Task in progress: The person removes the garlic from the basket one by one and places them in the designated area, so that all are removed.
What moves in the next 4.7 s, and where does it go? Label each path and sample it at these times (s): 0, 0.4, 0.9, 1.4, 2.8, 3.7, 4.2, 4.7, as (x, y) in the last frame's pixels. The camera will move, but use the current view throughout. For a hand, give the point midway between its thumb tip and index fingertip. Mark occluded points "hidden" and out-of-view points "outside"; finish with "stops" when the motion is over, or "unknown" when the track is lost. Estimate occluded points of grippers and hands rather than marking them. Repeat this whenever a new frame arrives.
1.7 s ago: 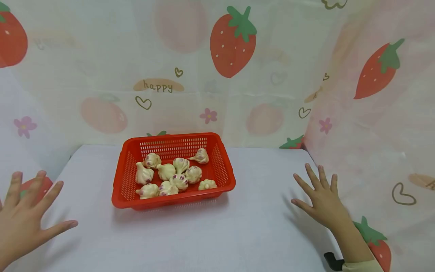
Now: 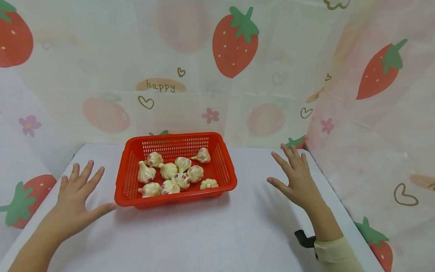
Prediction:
left hand: (114, 183) (123, 181) (132, 179) (135, 177) (132, 180) stops
right hand: (265, 166) (254, 164) (239, 159) (224, 158) (203, 179) (203, 182) (204, 178) (208, 171)

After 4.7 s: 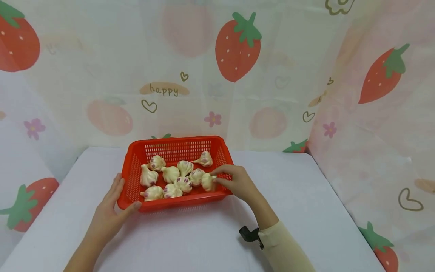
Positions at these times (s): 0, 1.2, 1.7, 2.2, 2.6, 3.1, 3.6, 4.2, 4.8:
white garlic bulb: (209, 182) (237, 163) (248, 162) (250, 167) (248, 172) (245, 176) stops
right hand: (210, 175) (239, 158) (248, 157) (248, 162) (246, 166) (243, 169) (242, 169) (243, 166) (240, 161)

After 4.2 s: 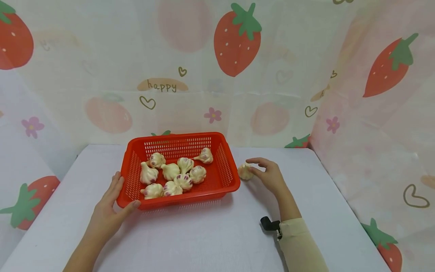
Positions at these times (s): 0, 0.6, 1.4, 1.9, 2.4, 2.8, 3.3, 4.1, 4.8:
white garlic bulb: (171, 172) (171, 172) (171, 172) (171, 172) (171, 172) (171, 172) (171, 172) (168, 164) (181, 157)
right hand: (243, 163) (241, 157) (200, 149) (176, 144) (163, 149) (164, 158) (163, 165) (162, 158) (176, 149)

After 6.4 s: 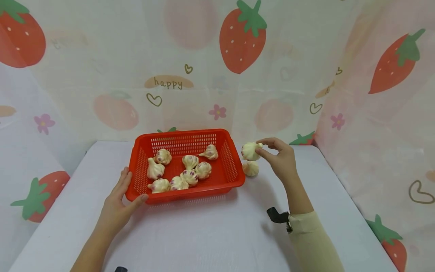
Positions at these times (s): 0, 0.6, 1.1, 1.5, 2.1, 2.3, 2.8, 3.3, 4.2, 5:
white garlic bulb: (251, 151) (265, 153) (271, 159) (268, 166) stops
right hand: (251, 145) (265, 148) (270, 153) (267, 158) (268, 159) (269, 159) (269, 158) (268, 158) (271, 157) (264, 147)

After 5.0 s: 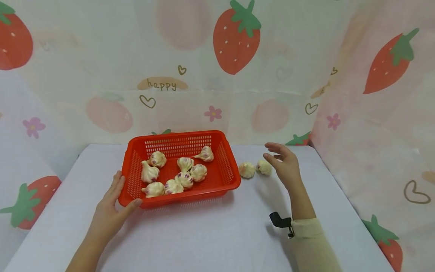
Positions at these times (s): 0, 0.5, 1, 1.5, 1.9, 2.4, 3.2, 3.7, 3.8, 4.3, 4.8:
white garlic bulb: (173, 187) (173, 187) (173, 187) (173, 187) (173, 187) (173, 187) (175, 187) (176, 187) (177, 187) (182, 186) (188, 185)
right hand: (259, 149) (230, 147) (195, 150) (171, 157) (160, 168) (160, 175) (171, 183) (172, 185) (172, 185) (180, 182) (185, 181)

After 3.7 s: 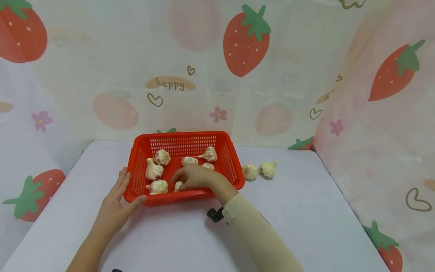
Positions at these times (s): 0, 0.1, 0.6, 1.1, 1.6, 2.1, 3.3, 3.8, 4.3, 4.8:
white garlic bulb: (180, 186) (181, 186) (186, 185) (192, 185) (193, 184) (194, 184) (195, 173) (208, 168) (232, 164) (249, 169)
right hand: (175, 184) (176, 184) (184, 181) (188, 180) (187, 182) (188, 186) (192, 163) (208, 159) (230, 155) (247, 158)

